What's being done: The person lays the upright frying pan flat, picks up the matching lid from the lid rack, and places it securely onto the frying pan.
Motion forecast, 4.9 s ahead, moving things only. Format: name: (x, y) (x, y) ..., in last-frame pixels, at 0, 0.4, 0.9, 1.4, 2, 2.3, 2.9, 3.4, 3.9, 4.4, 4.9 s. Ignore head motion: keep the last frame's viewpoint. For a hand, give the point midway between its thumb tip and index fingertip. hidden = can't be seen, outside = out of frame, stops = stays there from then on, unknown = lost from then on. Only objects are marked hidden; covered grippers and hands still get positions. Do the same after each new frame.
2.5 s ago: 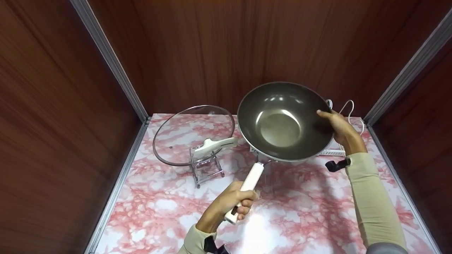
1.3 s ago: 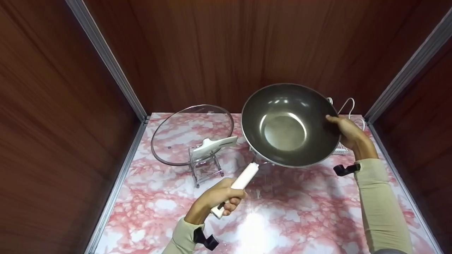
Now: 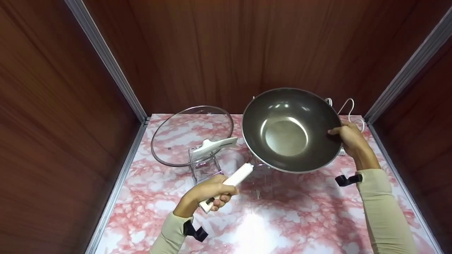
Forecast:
dark frying pan with white handle: (291, 131) (292, 134) (295, 137) (297, 139) (298, 141) (298, 142) (298, 145) (296, 148) (296, 153) (294, 158) (295, 161)
left hand: (240, 191) (239, 191) (237, 190) (235, 190) (234, 189) (231, 189) (226, 189) (221, 188) (220, 189) stops
right hand: (330, 126) (333, 131) (336, 134) (340, 139) (342, 144) (342, 146) (342, 149) (339, 154) (338, 160) (336, 167) (336, 171)

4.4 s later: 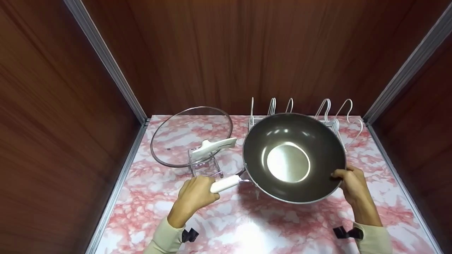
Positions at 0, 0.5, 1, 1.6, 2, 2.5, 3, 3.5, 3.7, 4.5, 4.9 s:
dark frying pan with white handle: (293, 159) (293, 161) (292, 166) (291, 170) (291, 173) (290, 176) (289, 180) (289, 181) stops
right hand: (335, 167) (335, 171) (333, 177) (330, 182) (329, 186) (326, 191) (327, 194) (323, 197) (323, 198) (321, 200) (320, 201)

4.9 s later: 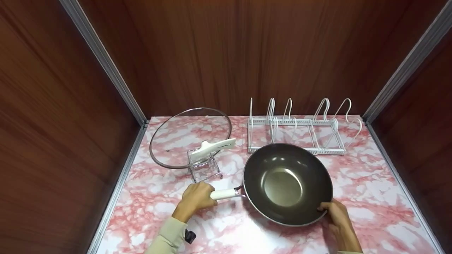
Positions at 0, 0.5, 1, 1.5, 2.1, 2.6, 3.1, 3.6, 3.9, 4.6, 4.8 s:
left hand: (215, 199) (215, 198) (215, 198) (214, 197) (216, 197) (220, 196) (219, 189) (216, 183) (214, 180) (207, 171) (204, 170)
right hand: (320, 201) (321, 200) (321, 201) (322, 197) (321, 193) (323, 193) (333, 186) (335, 182) (327, 178) (304, 170) (297, 167)

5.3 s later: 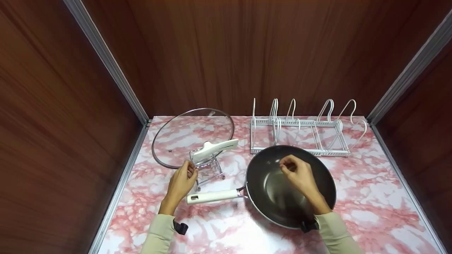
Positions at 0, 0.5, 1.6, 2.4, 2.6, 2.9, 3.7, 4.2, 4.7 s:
right hand: (284, 162) (270, 157) (246, 149) (234, 147) (232, 147) (228, 146) (222, 147) stops

